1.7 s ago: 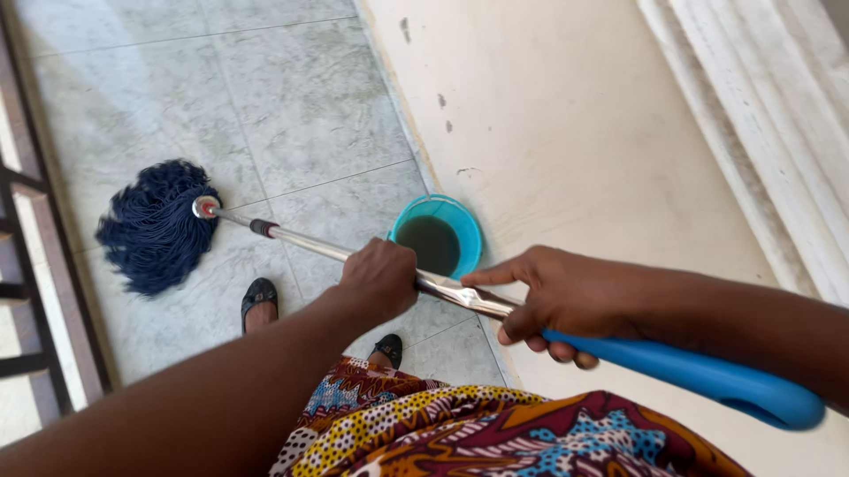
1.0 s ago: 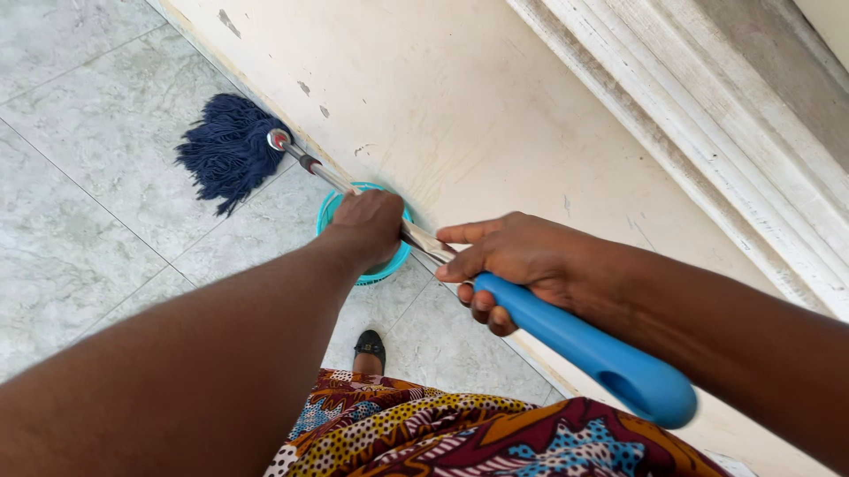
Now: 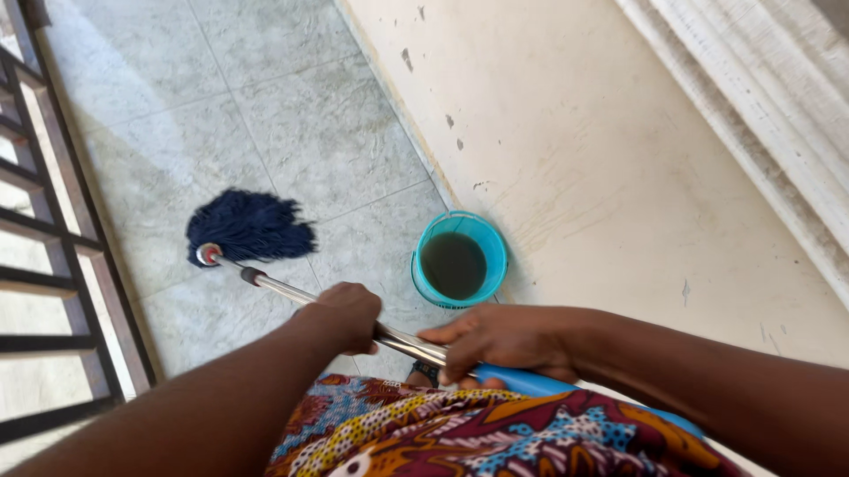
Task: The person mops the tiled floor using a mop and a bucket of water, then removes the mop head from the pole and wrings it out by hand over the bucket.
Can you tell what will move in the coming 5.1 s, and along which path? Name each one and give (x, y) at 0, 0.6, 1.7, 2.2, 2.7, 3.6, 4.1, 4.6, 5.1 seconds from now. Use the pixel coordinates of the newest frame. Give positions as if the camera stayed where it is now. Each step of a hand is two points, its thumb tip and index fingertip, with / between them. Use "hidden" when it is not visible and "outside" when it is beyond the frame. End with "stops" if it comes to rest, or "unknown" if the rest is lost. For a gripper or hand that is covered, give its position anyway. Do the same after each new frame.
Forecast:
mop with navy strings and blue grip: (312, 301) (366, 286) (369, 186) (339, 167) (340, 174) (335, 166) (306, 134) (300, 122) (325, 124)
left hand: (372, 356)/(365, 338) (432, 306)/(419, 300) (404, 233)/(404, 217) (376, 227)/(376, 217) (372, 232)/(382, 205) (378, 221)/(376, 212) (355, 192)/(352, 183) (338, 186)/(339, 175) (345, 190)/(349, 173)
right hand: (450, 382)/(418, 350) (524, 331)/(487, 296) (391, 240)/(400, 248) (359, 228)/(369, 234) (355, 221)/(370, 233) (345, 197)/(359, 213) (324, 158)/(328, 177) (316, 150)/(327, 172) (326, 153)/(337, 178)

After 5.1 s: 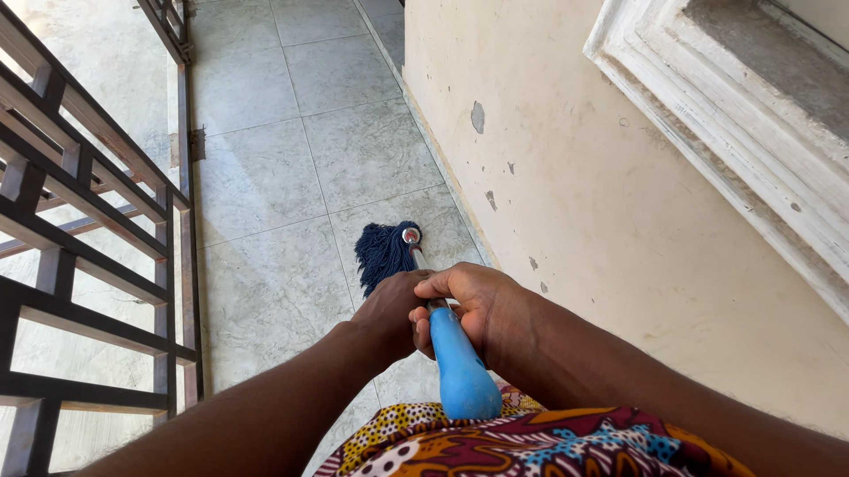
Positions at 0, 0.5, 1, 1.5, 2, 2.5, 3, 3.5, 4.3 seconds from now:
mop with navy strings and blue grip: (422, 264) (456, 284) (528, 367) (500, 390) (484, 443) (511, 404) outside outside outside
left hand: (434, 322)/(437, 305) (480, 339)/(484, 326) (529, 390)/(526, 377) (519, 432)/(522, 415) outside/(502, 444) (532, 426)/(524, 385) outside outside outside
right hand: (425, 293)/(430, 313) (478, 325)/(478, 332) outside/(606, 462) (538, 454)/(531, 468) outside outside outside outside outside

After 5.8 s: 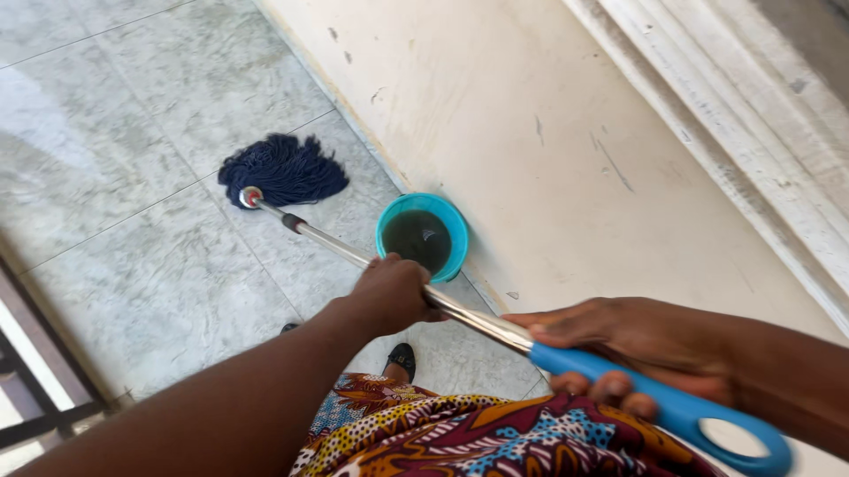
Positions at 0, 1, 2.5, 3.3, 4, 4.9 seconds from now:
mop with navy strings and blue grip: (365, 262) (356, 252) (257, 285) (353, 311) (410, 358) (354, 387)
left hand: (446, 322)/(418, 308) (405, 275)/(380, 248) (320, 329)/(300, 292) (414, 357)/(373, 302) (497, 442)/(476, 385) (429, 423)/(401, 384)
right hand: (545, 341)/(510, 327) (482, 291)/(460, 274) (339, 345)/(332, 344) (464, 416)/(444, 370) (548, 445)/(525, 397) (558, 451)/(477, 402)

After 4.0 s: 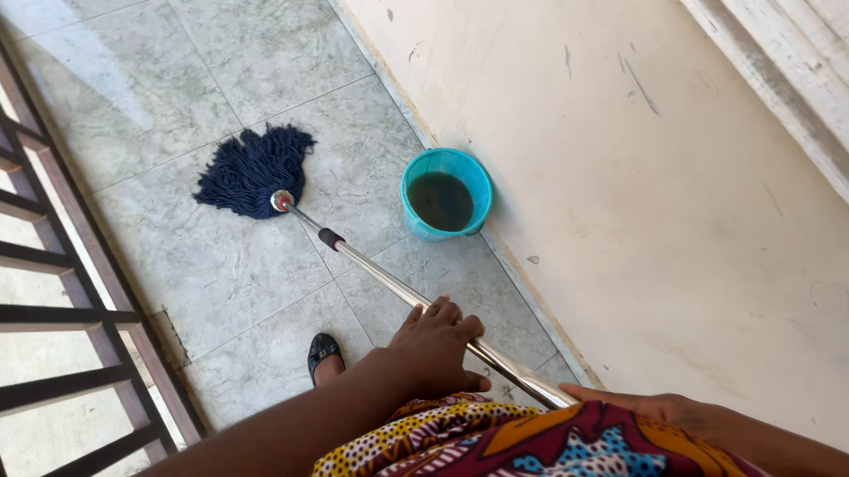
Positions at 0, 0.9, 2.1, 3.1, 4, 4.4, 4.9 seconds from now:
mop with navy strings and blue grip: (411, 295) (350, 309) (399, 158) (320, 310) (500, 337) (534, 333) (397, 332)
left hand: (488, 390)/(476, 336) (422, 363)/(401, 325) (442, 204)/(431, 194) (411, 344)/(388, 338) (538, 382)/(530, 372) (570, 389)/(560, 380) (454, 366)/(441, 363)
right hand: (539, 394)/(526, 354) (543, 389)/(467, 337) (490, 246)/(483, 205) (550, 389)/(505, 344) outside/(683, 445) outside outside/(579, 405)

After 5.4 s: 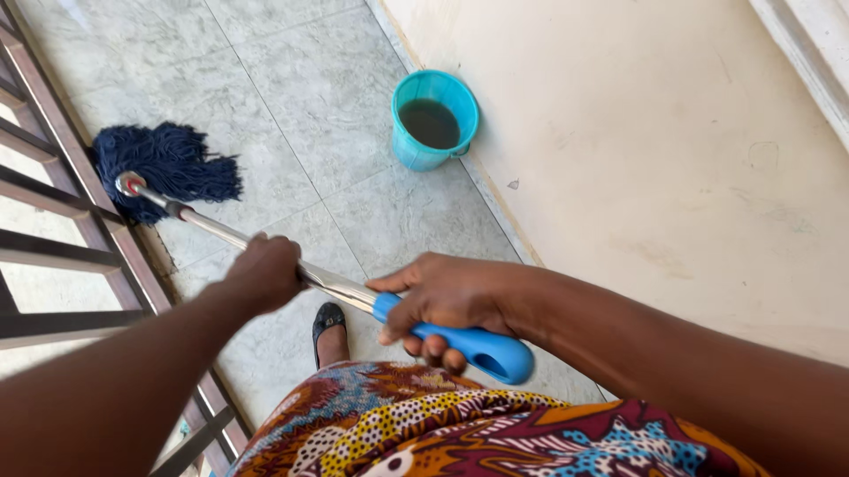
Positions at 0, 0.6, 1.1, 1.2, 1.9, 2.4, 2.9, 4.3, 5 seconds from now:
mop with navy strings and blue grip: (252, 245) (448, 316) (577, 382) (576, 387) (394, 330) (317, 320) (456, 373) (397, 401) (582, 465)
left hand: (310, 279)/(289, 271) (482, 354)/(464, 345) (590, 436)/(570, 421) (582, 438)/(567, 424) (421, 364)/(414, 361) (354, 352)/(343, 333) (480, 399)/(474, 389) (416, 417)/(407, 412) outside
right hand: (391, 340)/(366, 304) (637, 472)/(585, 388) outside outside outside/(518, 426) (465, 453)/(424, 385) outside/(606, 464) outside outside

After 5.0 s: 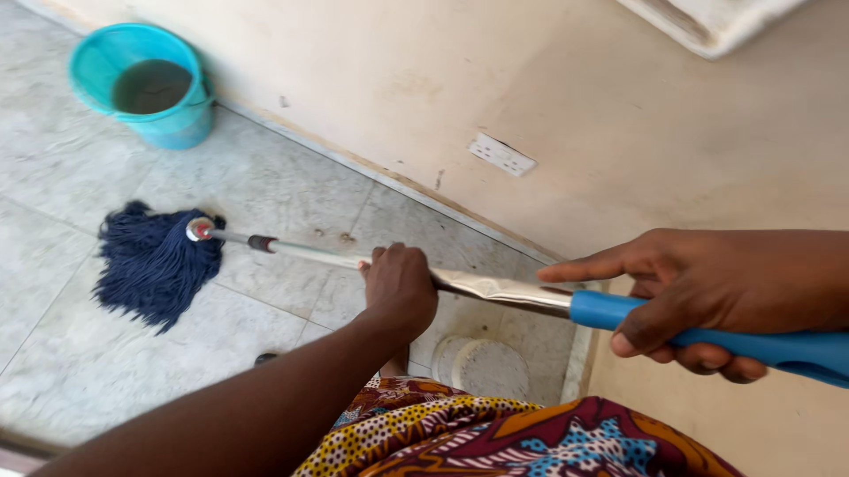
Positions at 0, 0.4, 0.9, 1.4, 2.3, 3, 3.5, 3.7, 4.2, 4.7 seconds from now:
mop with navy strings and blue grip: (365, 264) (447, 246) (390, 258) (159, 290) (372, 252) (412, 265) (251, 249) (220, 249) (368, 294) (484, 316)
left hand: (425, 287)/(420, 282) (499, 289)/(484, 286) (480, 314)/(451, 303) (257, 303)/(245, 305) (432, 312)/(406, 278) (455, 338)/(439, 331) (308, 304)/(297, 303) (278, 298)/(272, 289) (399, 334)/(396, 333) (506, 401)/(501, 362)
right hand: (620, 355)/(558, 280) (678, 393)/(641, 324) (709, 396)/(610, 328) (382, 333)/(350, 292) (531, 361)/(496, 347) (553, 468)/(540, 414) (372, 402)/(378, 348) (313, 382)/(324, 335) (478, 474)/(474, 403) outside/(564, 468)

